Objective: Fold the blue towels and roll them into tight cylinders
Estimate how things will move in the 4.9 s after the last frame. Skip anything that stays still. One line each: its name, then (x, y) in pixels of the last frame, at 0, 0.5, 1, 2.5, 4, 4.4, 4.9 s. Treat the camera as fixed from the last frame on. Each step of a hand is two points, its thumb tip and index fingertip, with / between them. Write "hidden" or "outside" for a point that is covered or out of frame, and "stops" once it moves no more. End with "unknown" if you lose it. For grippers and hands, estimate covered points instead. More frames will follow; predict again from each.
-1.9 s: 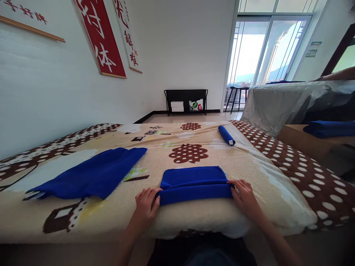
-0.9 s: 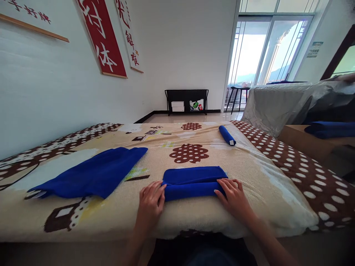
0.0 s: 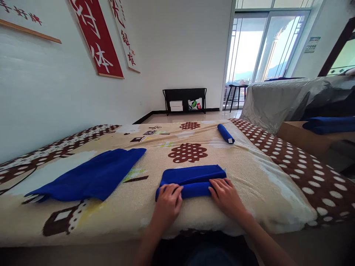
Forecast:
blue towel: (193, 182) (193, 182) (194, 182) (194, 183) (194, 174) stops
left hand: (176, 194)/(180, 188) (181, 191)/(187, 186) (183, 190)/(186, 188) (160, 203)/(168, 192) (169, 186)/(174, 175) (178, 183)/(179, 172) (167, 187)/(172, 174)
right hand: (213, 188)/(211, 181) (202, 190)/(198, 182) (205, 187)/(202, 184) (233, 194)/(224, 184) (221, 179)/(215, 170) (213, 178)/(211, 168) (220, 181)/(217, 169)

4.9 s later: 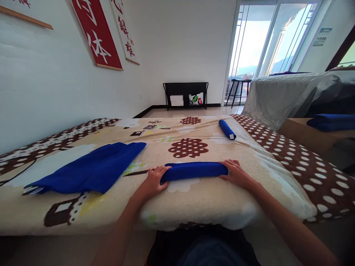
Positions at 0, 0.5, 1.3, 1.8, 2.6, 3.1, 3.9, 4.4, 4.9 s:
blue towel: (195, 171) (195, 170) (194, 170) (194, 170) (195, 168) (195, 164) (208, 148) (203, 148) (204, 152)
left hand: (167, 181)/(172, 168) (166, 181)/(172, 169) (165, 173)/(168, 169) (193, 177)/(193, 166) (173, 176)/(173, 166) (174, 172)/(174, 163) (213, 195)/(207, 189) (216, 195)/(207, 174) (213, 189)/(205, 178)
right hand: (220, 176)/(218, 164) (220, 176)/(217, 167) (221, 165)/(219, 165) (198, 175)/(197, 167) (216, 170)/(214, 162) (217, 167)/(216, 161) (199, 130)/(208, 123) (191, 127)/(205, 124) (191, 130)/(207, 126)

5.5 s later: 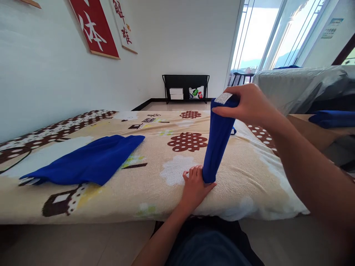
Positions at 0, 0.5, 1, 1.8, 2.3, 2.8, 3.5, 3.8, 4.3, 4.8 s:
blue towel: (219, 139) (247, 134) (246, 91) (237, 122) (242, 126) stops
blue towel: (89, 160) (89, 160) (89, 160) (89, 160) (86, 158) (92, 159) (188, 163) (188, 171) (192, 175) (195, 176)
left hand: (214, 184)/(204, 168) (214, 184)/(206, 169) (161, 157)/(161, 157) (124, 161)/(118, 156) (113, 163)/(108, 163) (106, 149)/(102, 152) (189, 121)/(186, 128) (194, 131)/(190, 138) (195, 158)/(199, 147) (200, 164)/(197, 162)
right hand: (212, 112)/(225, 110) (249, 106)/(261, 96) (252, 74)/(268, 72) (249, 137)/(254, 133) unknown

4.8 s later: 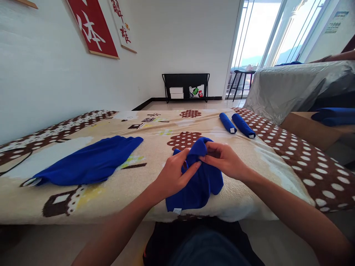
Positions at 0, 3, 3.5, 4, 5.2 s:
blue towel: (194, 176) (196, 119) (197, 161) (197, 166) (198, 169)
left hand: (198, 165)/(196, 163) (95, 106)/(88, 104) (114, 182)/(120, 180) (103, 191)/(111, 190) (170, 148)/(168, 143)
right hand: (199, 159)/(200, 157) (298, 98)/(307, 94) (286, 179)/(286, 175) (297, 190)/(298, 191) (224, 147)/(224, 142)

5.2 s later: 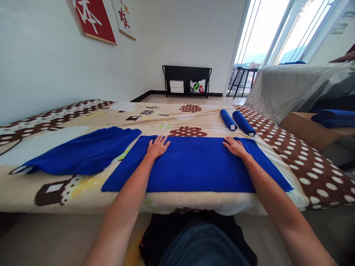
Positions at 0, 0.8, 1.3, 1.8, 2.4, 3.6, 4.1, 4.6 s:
left hand: (170, 142)/(167, 137) (165, 144)/(166, 138) (190, 144)/(188, 138) (159, 142)/(156, 137) (143, 156)/(143, 148) (98, 192)/(108, 179) (191, 137)/(192, 140) (197, 137)/(197, 138)
right hand: (224, 143)/(224, 138) (225, 145)/(224, 140) (205, 146)/(206, 139) (237, 143)/(238, 139) (259, 158)/(258, 152) (279, 200)/(275, 183) (210, 195)/(203, 186) (206, 191)/(201, 188)

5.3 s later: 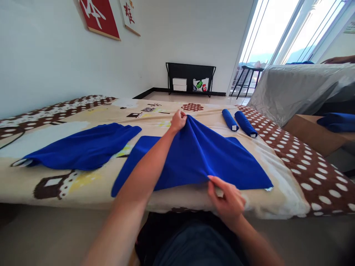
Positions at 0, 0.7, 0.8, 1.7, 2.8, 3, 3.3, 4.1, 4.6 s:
blue towel: (194, 155) (191, 110) (193, 109) (198, 106) (192, 119) (192, 121) (196, 94) (189, 160) (190, 162)
left hand: (185, 118)/(186, 114) (113, 37)/(113, 30) (111, 37)/(112, 30) (125, 52)/(119, 40) (127, 60)/(122, 56) (146, 71)/(140, 68) (143, 68)/(135, 65) (144, 189)/(145, 194) (144, 194)/(143, 198)
right hand: (212, 182)/(208, 178) (288, 43)/(304, 38) (279, 44)/(294, 40) (264, 50)/(275, 46) (255, 64)/(260, 69) (243, 80)/(247, 80) (253, 76)/(256, 79) (234, 185)/(233, 188) (233, 190)/(234, 193)

